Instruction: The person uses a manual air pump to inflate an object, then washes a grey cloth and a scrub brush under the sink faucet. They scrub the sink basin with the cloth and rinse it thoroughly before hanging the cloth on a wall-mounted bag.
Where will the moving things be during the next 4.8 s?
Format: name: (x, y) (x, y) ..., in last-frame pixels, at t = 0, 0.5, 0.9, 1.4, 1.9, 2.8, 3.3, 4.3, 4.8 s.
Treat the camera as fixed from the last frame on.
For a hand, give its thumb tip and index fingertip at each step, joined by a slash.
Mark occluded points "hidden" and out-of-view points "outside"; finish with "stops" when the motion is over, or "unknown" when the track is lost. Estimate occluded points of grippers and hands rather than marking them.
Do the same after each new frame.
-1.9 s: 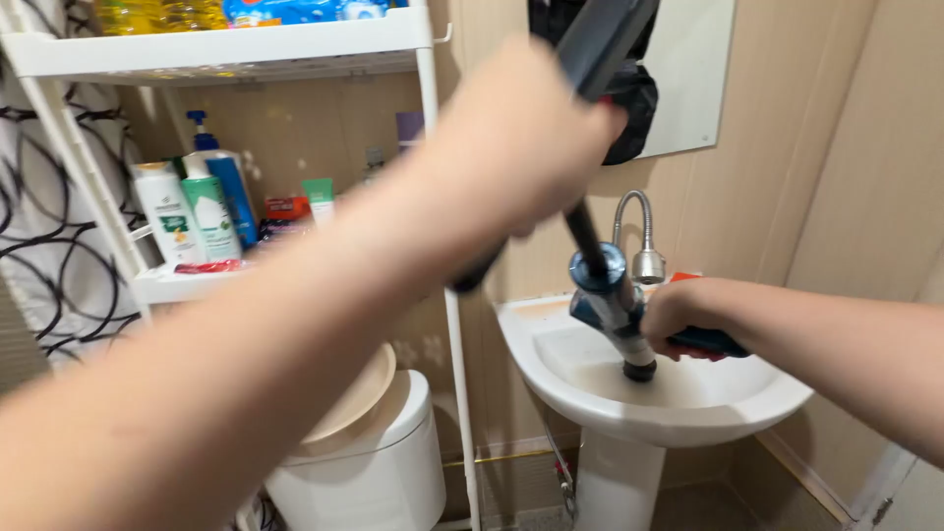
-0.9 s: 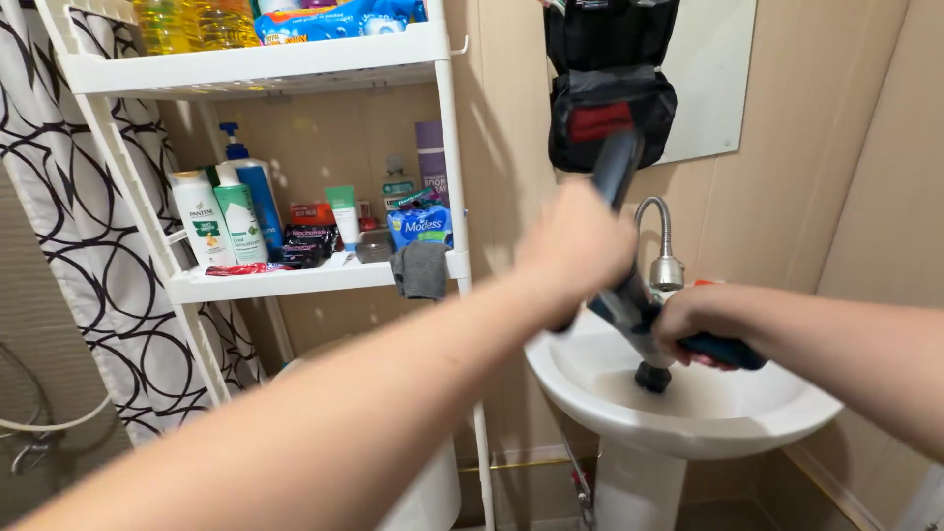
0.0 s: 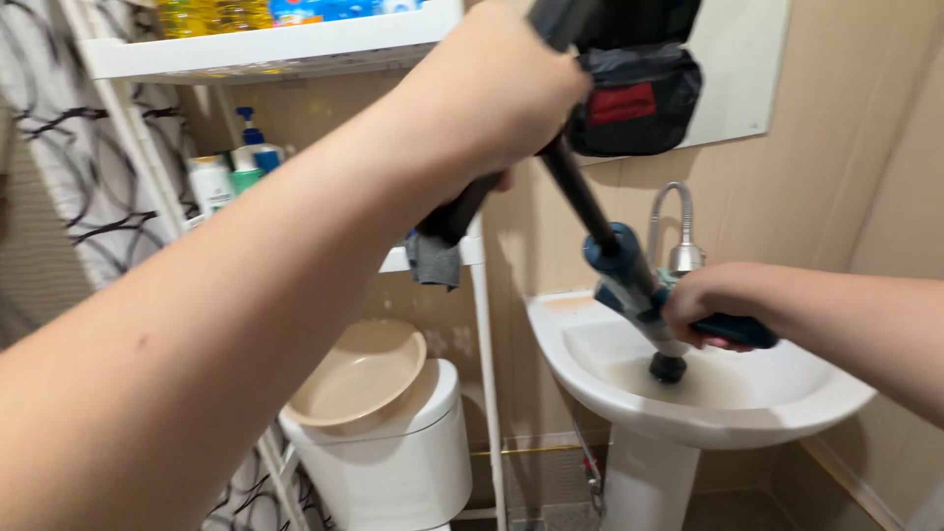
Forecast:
teal and black air pump plunger: (622, 268) (613, 290) (609, 305) (575, 321) (565, 343) (573, 337) (573, 334) (595, 344) (618, 315)
left hand: (572, 82)/(545, 104) (570, 212)/(531, 214) (552, 266)/(519, 274) (509, 283)/(480, 294) (504, 333)/(483, 340) (509, 328)/(485, 331) (512, 326)/(489, 330) (541, 329)/(517, 334) (546, 225)/(519, 248)
right hand: (700, 345)/(698, 337) (700, 349)/(702, 349) (684, 351)/(686, 353) (659, 372)/(665, 373) (651, 377)/(658, 371) (658, 375)/(667, 366) (658, 372)/(670, 363) (666, 381)/(677, 376) (712, 368)/(715, 367)

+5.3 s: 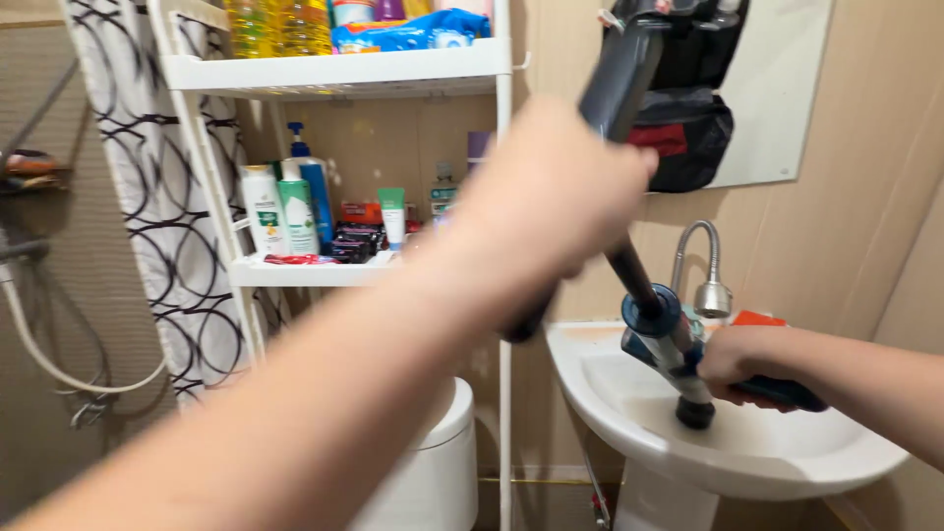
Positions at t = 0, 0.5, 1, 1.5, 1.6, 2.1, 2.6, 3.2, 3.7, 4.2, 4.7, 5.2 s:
teal and black air pump plunger: (655, 317) (638, 333) (619, 334) (660, 266) (653, 266) (658, 252) (715, 249) (656, 271) (646, 301) (631, 318) (616, 332) (589, 350)
left hand: (642, 183)/(591, 198) (600, 262)/(560, 262) (593, 301)/(560, 295) (619, 100)/(598, 122) (645, 170)/(621, 177) (678, 99)/(637, 123) (708, 121)/(690, 125) (621, 120)/(596, 156) (614, 213)/(580, 223) (602, 248)/(566, 258) (575, 287)/(551, 299) (524, 332)/(510, 352)
right hand: (734, 398)/(729, 399) (705, 380)/(704, 381) (687, 383)/(685, 382) (702, 352)/(713, 348) (697, 356)/(705, 352) (698, 350)/(705, 350) (729, 356)/(737, 356) (696, 365)/(702, 360) (701, 387)/(710, 387) (688, 391)/(694, 388) (667, 394)/(672, 393) (654, 400)/(669, 399)

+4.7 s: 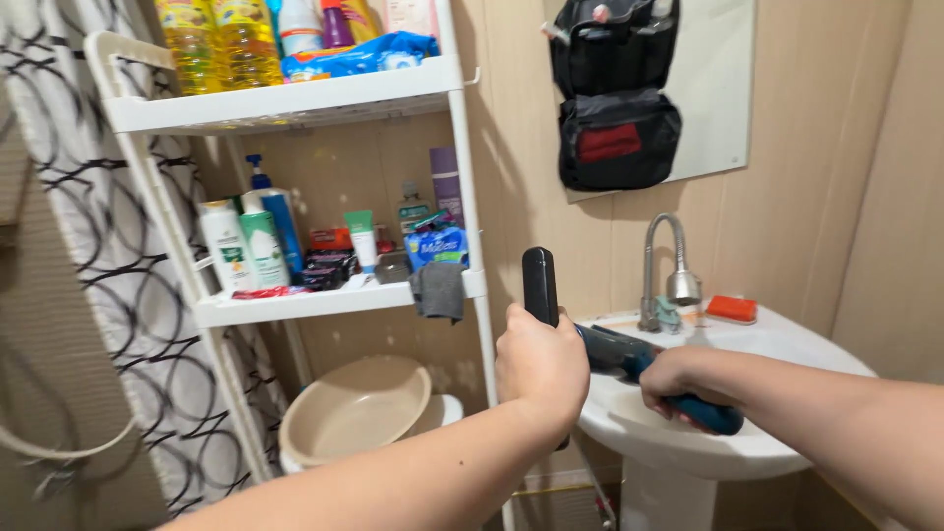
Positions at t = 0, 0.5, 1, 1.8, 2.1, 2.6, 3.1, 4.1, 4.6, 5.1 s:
teal and black air pump plunger: (605, 350) (579, 372) (580, 376) (582, 387) (585, 388) (596, 372) (595, 325) (589, 344) (557, 345) (569, 360)
left hand: (559, 312)/(537, 325) (513, 364)/(501, 385) (514, 365)/(503, 391) (523, 372)/(512, 403) (529, 374)/(515, 399) (537, 342)/(520, 359) (559, 273)/(524, 292) (534, 271)/(506, 291) (491, 263)/(463, 289) (479, 288)/(454, 308)
right hand: (663, 405)/(667, 404) (650, 415)/(664, 412) (649, 419)/(666, 414) (647, 431)/(659, 420) (651, 431)/(663, 422) (657, 414)/(671, 409) (664, 389)/(668, 382) (671, 399)/(677, 399) (647, 400)/(650, 400) (653, 416)/(657, 415)

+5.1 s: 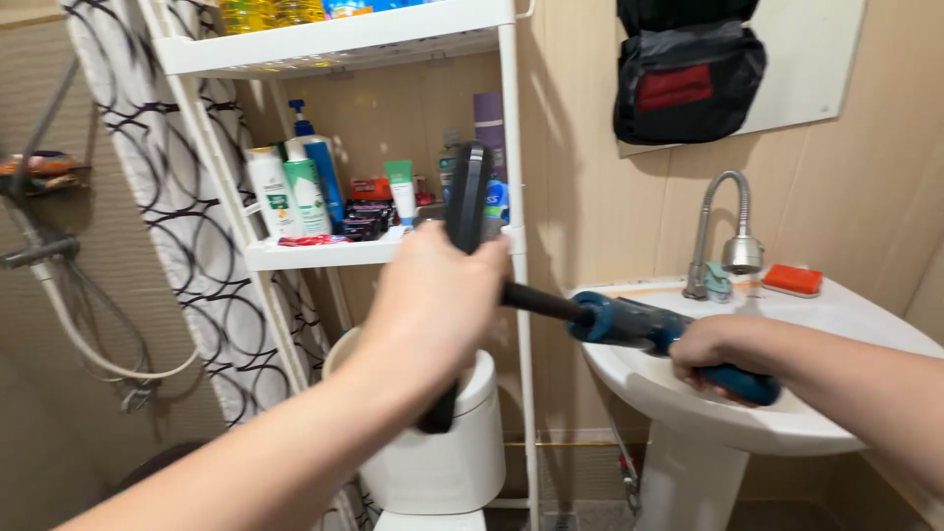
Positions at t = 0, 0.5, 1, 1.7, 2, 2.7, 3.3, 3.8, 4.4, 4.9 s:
teal and black air pump plunger: (605, 319) (630, 322) (615, 341) (624, 363) (626, 364) (635, 317) (603, 329) (619, 324) (580, 326) (607, 327)
left hand: (516, 239)/(488, 259) (567, 255)/(529, 283) (557, 313)/(538, 333) (570, 344)/(546, 362) (572, 345)/(546, 363) (580, 282)/(548, 297) (540, 300)/(520, 321) (549, 280)/(526, 297) (516, 308)/(498, 322) (531, 256)/(502, 272)
right hand: (688, 379)/(692, 378) (706, 388)/(713, 387) (675, 399)/(680, 396) (680, 419)/(691, 423) (681, 419)/(691, 423) (691, 382)/(700, 379) (673, 388)/(676, 385) (694, 383)/(698, 379) (658, 384)/(662, 382) (704, 389)/(710, 385)

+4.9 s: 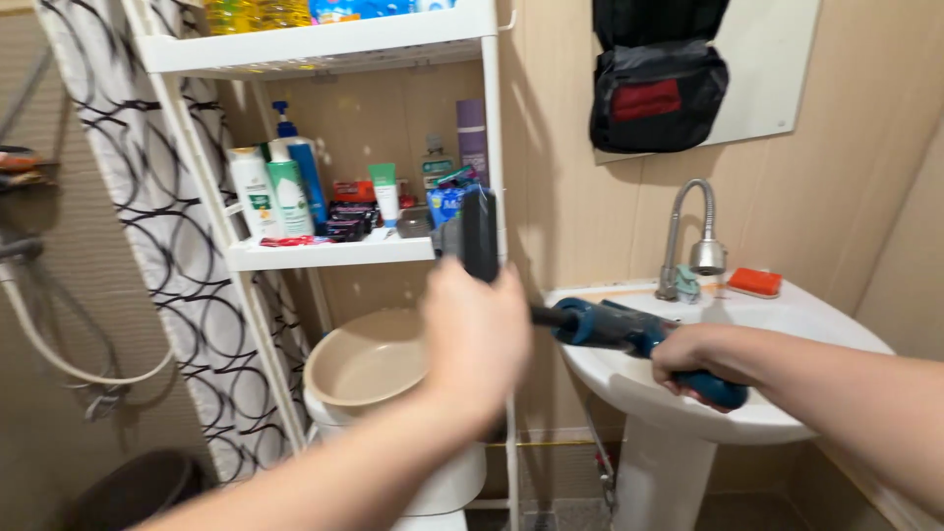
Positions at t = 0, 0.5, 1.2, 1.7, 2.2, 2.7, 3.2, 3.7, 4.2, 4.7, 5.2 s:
teal and black air pump plunger: (587, 323) (625, 320) (550, 306) (627, 328) (603, 331) (569, 316) (569, 321) (569, 325) (570, 327) (571, 326) (580, 322)
left hand: (518, 250)/(490, 265) (533, 237)/(504, 252) (486, 261)/(465, 268) (564, 250)/(539, 263) (559, 301)/(534, 309) (504, 299)/(488, 301) (499, 309)/(486, 316) (502, 315)/(484, 325) (508, 312)/(483, 329) (507, 315)/(485, 323) (522, 314)/(498, 321)
right hand: (676, 384)/(681, 381) (698, 385)/(705, 382) (632, 360)/(639, 357) (714, 393)/(721, 392) (689, 382)/(691, 373) (648, 360)/(662, 355) (648, 368)/(664, 363) (649, 372)/(664, 368) (651, 376)/(664, 370) (649, 374)/(668, 368) (654, 368)/(670, 360)

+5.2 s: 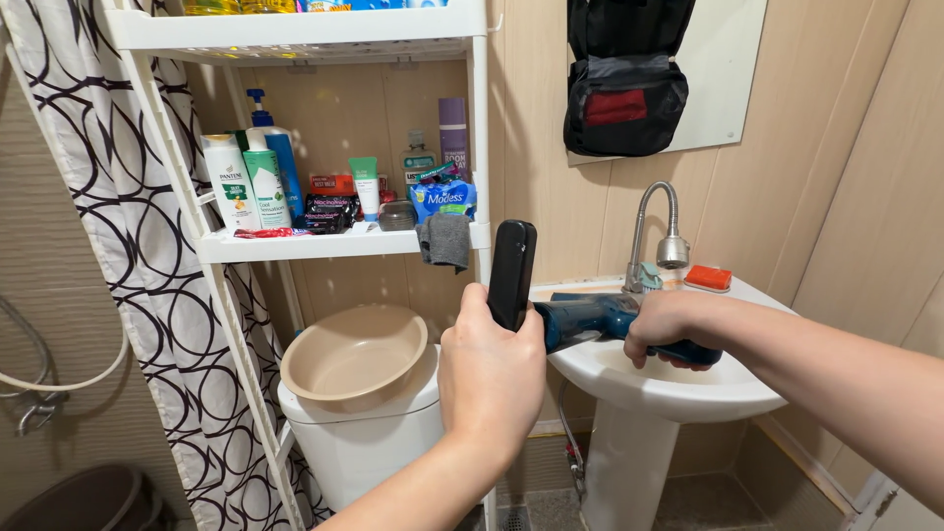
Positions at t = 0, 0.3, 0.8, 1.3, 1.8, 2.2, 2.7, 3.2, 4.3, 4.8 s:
teal and black air pump plunger: (575, 320) (580, 323) (588, 334) (609, 322) (620, 315) (584, 334) (607, 290) (592, 324) (588, 310) (584, 301)
left hand: (531, 310)/(507, 317) (541, 313)/(517, 316) (553, 322)/(528, 327) (582, 262)/(555, 272) (591, 258)/(554, 276) (545, 307)/(523, 321) (559, 169)/(534, 219) (547, 278)/(526, 290) (549, 270)/(521, 282) (545, 243)/(517, 248)
right hand: (640, 363)/(653, 356) (643, 363)/(656, 356) (646, 376)/(654, 370) (668, 366)/(675, 367) (664, 357)/(666, 360) (648, 361)/(647, 364) (676, 355)/(679, 352) (658, 366)/(658, 368) (648, 363)/(647, 365) (644, 362)/(654, 358)

